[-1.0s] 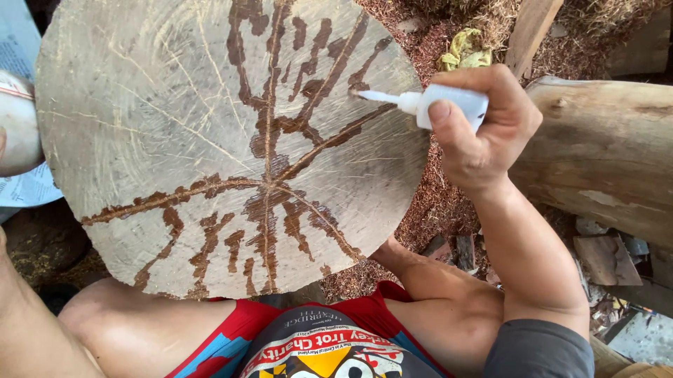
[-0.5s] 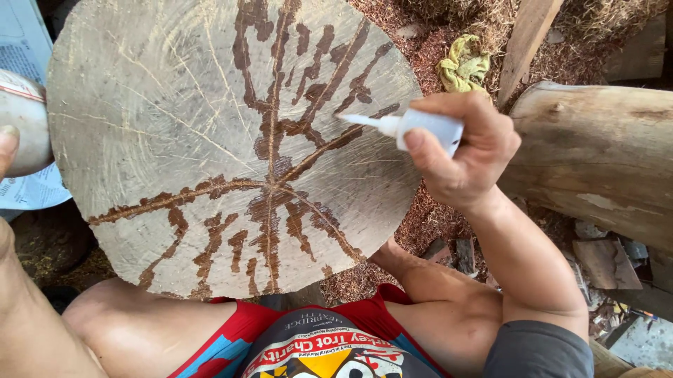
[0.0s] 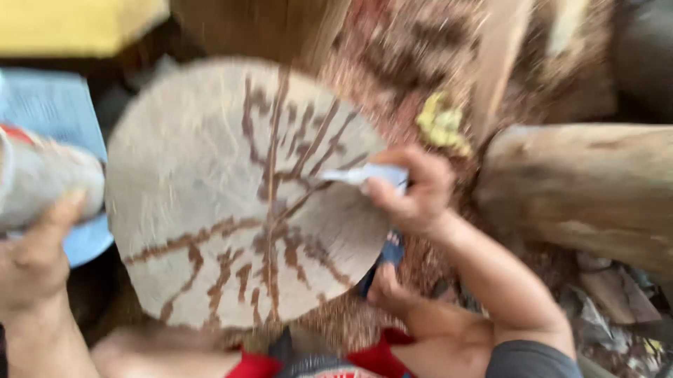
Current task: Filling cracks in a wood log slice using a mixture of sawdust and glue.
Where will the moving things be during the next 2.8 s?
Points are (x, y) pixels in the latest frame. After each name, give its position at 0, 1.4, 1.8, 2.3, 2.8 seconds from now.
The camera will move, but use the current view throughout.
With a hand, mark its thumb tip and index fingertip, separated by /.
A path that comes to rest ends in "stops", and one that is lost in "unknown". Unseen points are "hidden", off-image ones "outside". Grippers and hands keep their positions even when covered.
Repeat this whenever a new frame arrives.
small white glue bottle: (379, 176) (462, 225) (405, 241) (370, 242) (413, 243)
white labeled container of sawdust: (44, 178) (52, 231) (73, 241) (82, 235) (94, 235)
left hand: (78, 209)/(51, 193) (106, 260)/(50, 235) (127, 258)/(75, 232) (138, 268)/(89, 234) (134, 268)/(99, 238)
right hand: (374, 178)/(376, 163) (459, 230)/(475, 214) (393, 246)/(412, 224) (358, 251)/(375, 224) (395, 246)/(412, 226)

